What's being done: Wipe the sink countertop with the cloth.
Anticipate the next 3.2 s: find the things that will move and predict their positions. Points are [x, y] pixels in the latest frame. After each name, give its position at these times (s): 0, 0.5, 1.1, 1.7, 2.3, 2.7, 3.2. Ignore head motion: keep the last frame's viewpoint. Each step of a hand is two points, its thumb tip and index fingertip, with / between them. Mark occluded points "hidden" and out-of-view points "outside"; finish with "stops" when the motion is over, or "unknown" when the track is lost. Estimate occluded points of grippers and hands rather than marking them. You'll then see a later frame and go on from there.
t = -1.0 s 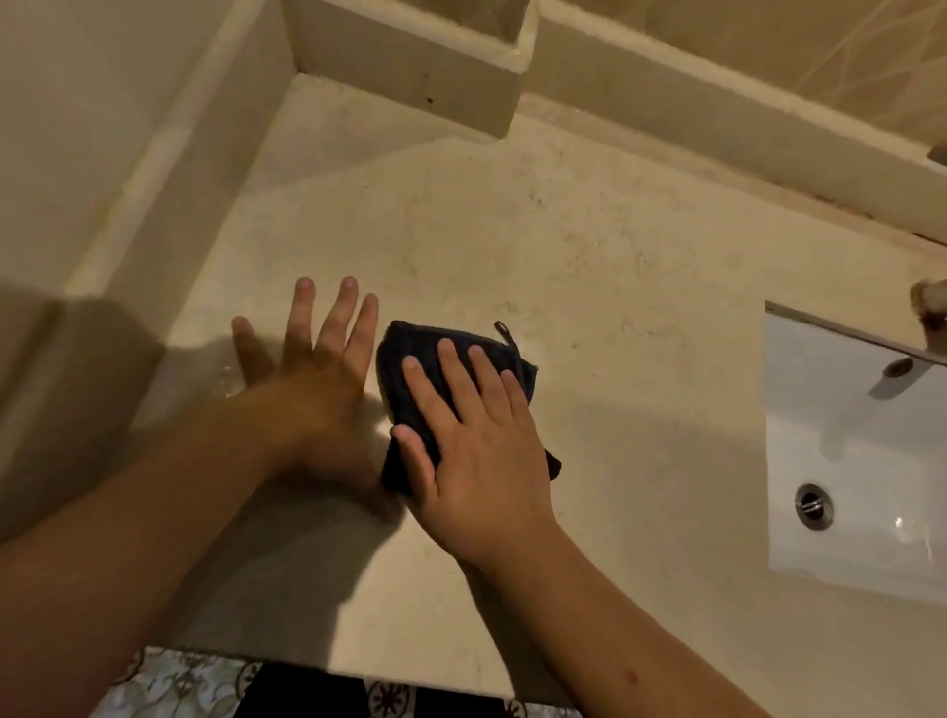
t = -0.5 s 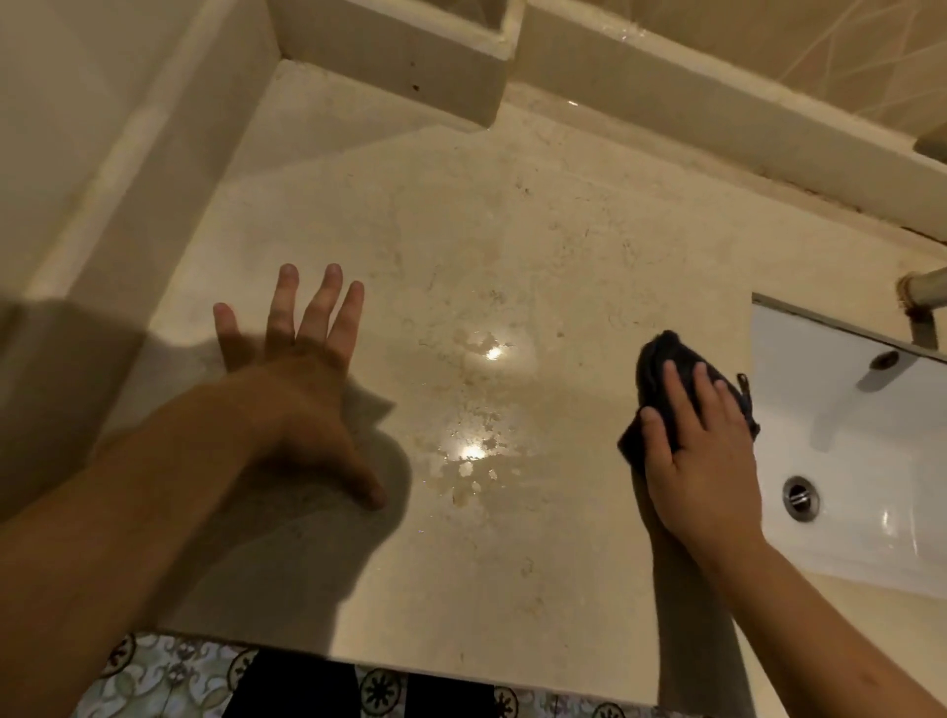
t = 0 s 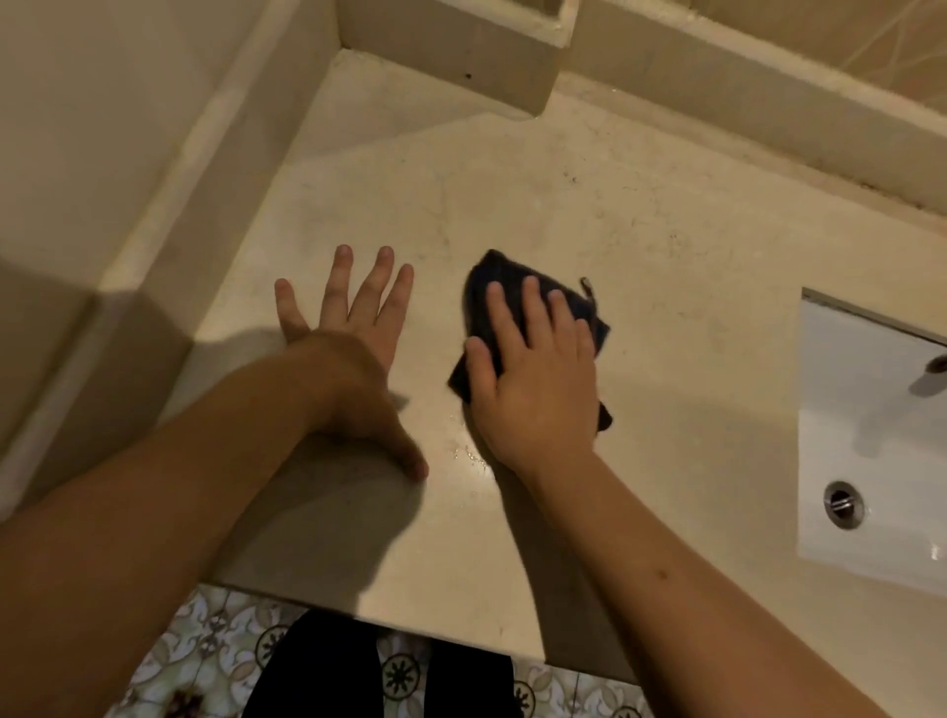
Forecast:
dark cleaning cloth: [528, 340] [699, 443] [446, 365] [760, 391] [563, 513] [779, 498] [657, 568]
left hand: [438, 477]/[402, 256] [485, 557]/[423, 335] [477, 540]/[366, 334] [500, 570]/[418, 351] [566, 636]/[434, 430] [552, 656]/[438, 438] outside/[560, 605]
right hand: [481, 336]/[500, 286] [667, 450]/[671, 408] [417, 376]/[421, 330] [764, 378]/[767, 356] [563, 549]/[557, 501] [786, 488]/[790, 454] [660, 614]/[681, 515]

